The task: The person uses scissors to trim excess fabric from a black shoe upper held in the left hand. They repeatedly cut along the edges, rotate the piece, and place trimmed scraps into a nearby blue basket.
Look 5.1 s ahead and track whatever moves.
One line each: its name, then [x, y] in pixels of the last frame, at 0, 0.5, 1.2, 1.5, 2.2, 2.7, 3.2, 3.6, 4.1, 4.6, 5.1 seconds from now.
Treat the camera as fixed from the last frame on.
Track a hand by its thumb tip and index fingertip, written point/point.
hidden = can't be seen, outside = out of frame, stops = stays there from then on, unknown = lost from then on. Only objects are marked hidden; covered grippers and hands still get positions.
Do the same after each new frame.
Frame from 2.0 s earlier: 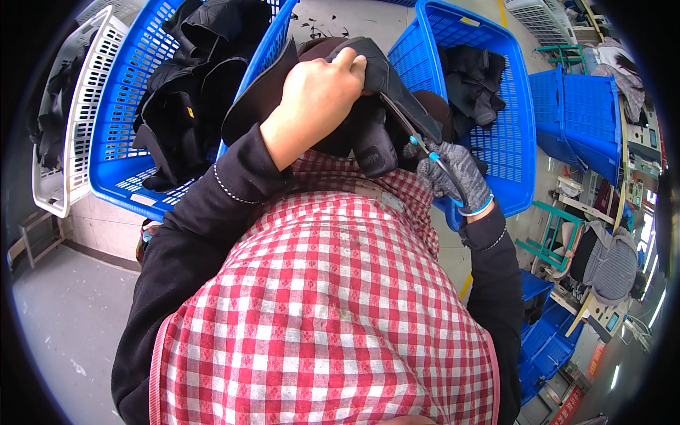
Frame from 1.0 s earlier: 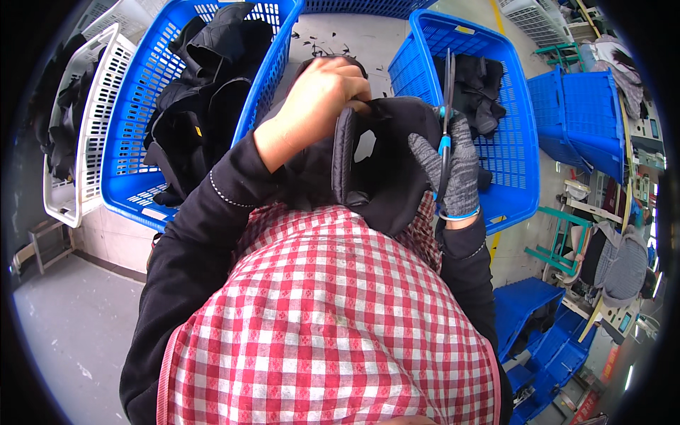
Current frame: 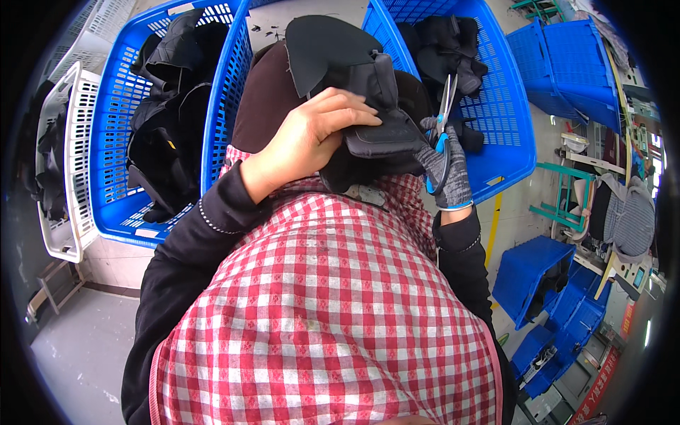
blue-handled scissors: [441, 130] [425, 147] [434, 146] [425, 146] [434, 140] [426, 143] [421, 149] [441, 132] [395, 69] [385, 85] [397, 85]
black shoe upper: [356, 101] [349, 93] [344, 106] [345, 101] [342, 106] [346, 104] [357, 127] [345, 115] [367, 159] [375, 156] [378, 144]
left hand: [340, 136]/[376, 126] [382, 144]/[370, 132] [364, 147]/[365, 139] [365, 140]/[365, 135] [368, 152]/[369, 145] [368, 149]/[370, 144] [362, 106]/[360, 110] [293, 151]/[280, 113] [341, 70]/[351, 61] [345, 128]/[331, 116] [361, 97]/[363, 82]
right hand: [411, 144]/[424, 124] [394, 155]/[391, 133] [446, 152]/[434, 129] [441, 139]/[422, 130] [453, 135]/[428, 125] [443, 134]/[422, 125] [436, 142]/[420, 132] [438, 148]/[432, 130] [406, 59]/[388, 64] [412, 98]/[408, 86] [444, 106]/[442, 87]

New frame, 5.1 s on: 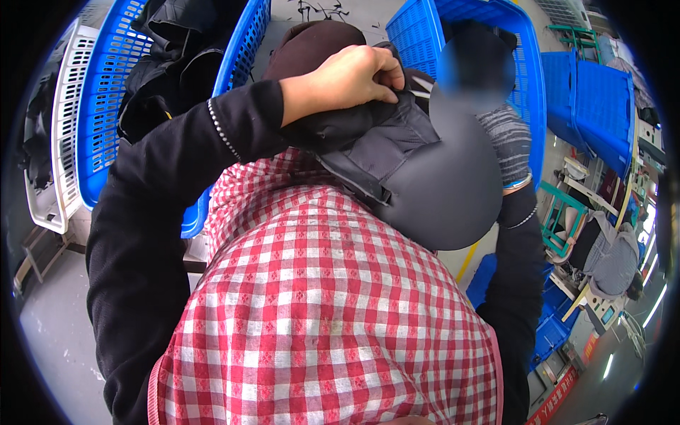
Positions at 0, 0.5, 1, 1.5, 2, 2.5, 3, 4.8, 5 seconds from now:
blue-handled scissors: [425, 91] [423, 90] [418, 85] [416, 85] [504, 102] [409, 94] [402, 161] [393, 154] [394, 153]
black shoe upper: [398, 149] [401, 141] [400, 139] [401, 140] [391, 135] [342, 63] [344, 79] stops
left hand: [389, 98]/[394, 83] [392, 84]/[397, 77] [392, 80]/[398, 74] [391, 79]/[394, 72] [367, 52]/[366, 17] [365, 160]/[375, 111] [345, 122]/[313, 24] [358, 123]/[331, 25] unknown
right hand: [469, 122]/[469, 103] [468, 108]/[461, 84] [473, 105]/[464, 82] [467, 108]/[456, 85] [489, 103]/[496, 86] [381, 111]/[394, 80] [384, 177]/[387, 146] [378, 170]/[390, 142] [380, 171]/[391, 140]

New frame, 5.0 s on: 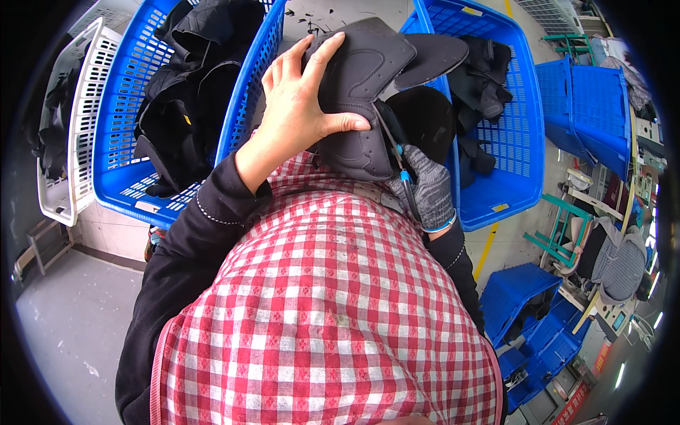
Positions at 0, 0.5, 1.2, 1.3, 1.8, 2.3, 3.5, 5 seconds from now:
blue-handled scissors: [401, 159] [387, 158] [408, 113] [395, 110] [402, 161] [396, 140] [401, 138] [393, 131]
black shoe upper: [357, 93] [348, 92] [352, 75] [351, 77] [352, 92] [357, 90] [351, 89] [344, 92]
right hand: [387, 175]/[398, 147] [383, 171]/[389, 148] [374, 135]/[393, 107] [365, 133]/[392, 100] [401, 178]/[389, 159] [410, 156]/[384, 146] [406, 146]/[389, 142] [396, 130]/[385, 142]

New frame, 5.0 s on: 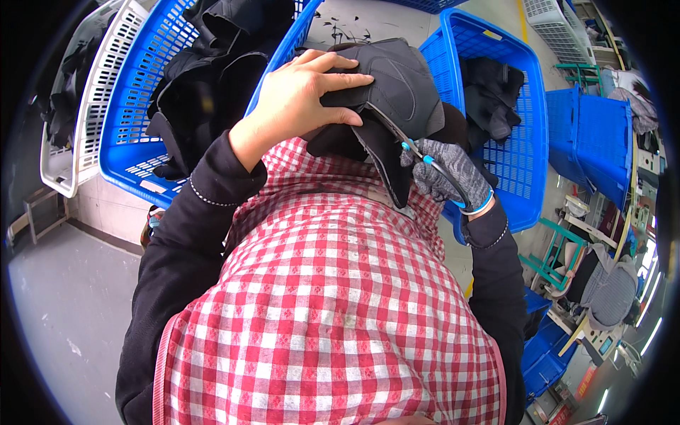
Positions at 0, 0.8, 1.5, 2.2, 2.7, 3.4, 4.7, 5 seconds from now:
blue-handled scissors: [414, 149] [452, 116] [435, 125] [418, 165] [416, 166] [407, 171] [447, 178] [452, 175]
black shoe upper: [374, 104] [386, 102] [385, 101] [398, 108] [398, 108] [399, 97] [407, 101] [420, 123]
left hand: [356, 121]/[371, 79] [369, 114]/[381, 68] [392, 111]/[394, 65] [405, 128]/[410, 112] [404, 130]/[406, 112] [388, 132]/[391, 113] [410, 132]/[417, 116] [419, 140]/[427, 125]
right hand: [418, 148]/[405, 158] [418, 128]/[439, 107] [420, 150]/[427, 124] [410, 179]/[405, 157] [408, 178]/[404, 159] [393, 190]/[411, 160] [444, 186]/[438, 169] [460, 189]/[435, 168]

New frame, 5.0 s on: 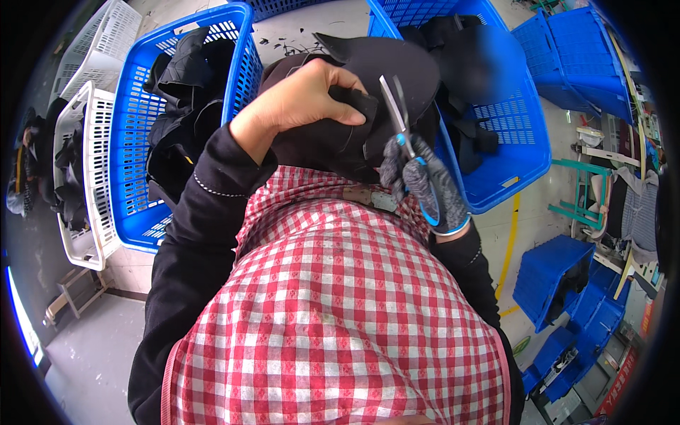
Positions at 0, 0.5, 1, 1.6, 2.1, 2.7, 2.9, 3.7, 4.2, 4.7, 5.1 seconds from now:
blue-handled scissors: [406, 143] [405, 158] [415, 161] [418, 161] [424, 157] [425, 158] [427, 154] [399, 148] [436, 128] [403, 99] [419, 97]
black shoe upper: [356, 106] [361, 108] [365, 109] [360, 110] [362, 109] [366, 111] [367, 111] [364, 110] [340, 96] [292, 127] [317, 118]
left hand: [359, 123]/[365, 105] [369, 139]/[368, 116] [370, 134]/[365, 111] [367, 136]/[368, 127] [367, 132]/[367, 123] [367, 131]/[358, 127] [366, 133]/[355, 129] [363, 129]/[355, 126] [319, 80]/[325, 72] [266, 47]/[287, 45] [218, 70]/[228, 65]
right hand: [416, 154]/[390, 143] [399, 178]/[388, 159] [406, 183]/[402, 159] [427, 183]/[406, 173] [423, 188]/[414, 154] [424, 181]/[415, 158] [423, 181]/[419, 147] [412, 162]/[386, 161] [441, 134]/[418, 133] [373, 118]/[380, 95] [397, 110]/[393, 95]

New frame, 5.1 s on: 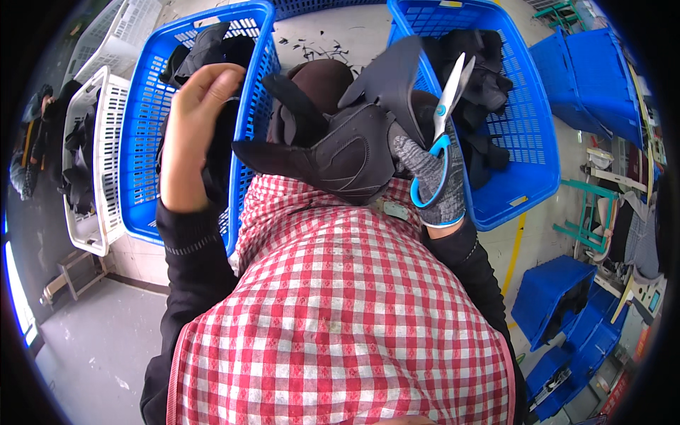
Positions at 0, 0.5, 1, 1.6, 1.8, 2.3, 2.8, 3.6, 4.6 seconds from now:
blue-handled scissors: [440, 121] [448, 129] [448, 144] [489, 150] [522, 161] [496, 175] [546, 187] [351, 258] [312, 239]
black shoe upper: [340, 138] [347, 136] [344, 113] [133, 89] [167, 154] [95, 190] [101, 130] [96, 177] [96, 177]
black shoe upper: [486, 159] [486, 159] [486, 159] [486, 159] [486, 159] [481, 179] [507, 163] [261, 222] [270, 188]
left hand: [239, 75]/[249, 70] [285, 155]/[266, 112] [286, 174]/[277, 169] [140, 141]/[130, 135] [159, 186]/[152, 174] [79, 218]/[70, 220] [149, 102]/[139, 77] [238, 236]/[231, 220] [252, 206]/[243, 186]
right hand: [418, 133]/[413, 116] [411, 138]/[413, 122] [409, 152]/[415, 138] [465, 151]/[476, 137] [504, 156]/[515, 153] [496, 161]/[500, 159] [533, 185]/[546, 169] [331, 266]/[307, 250] [288, 261]/[295, 225]

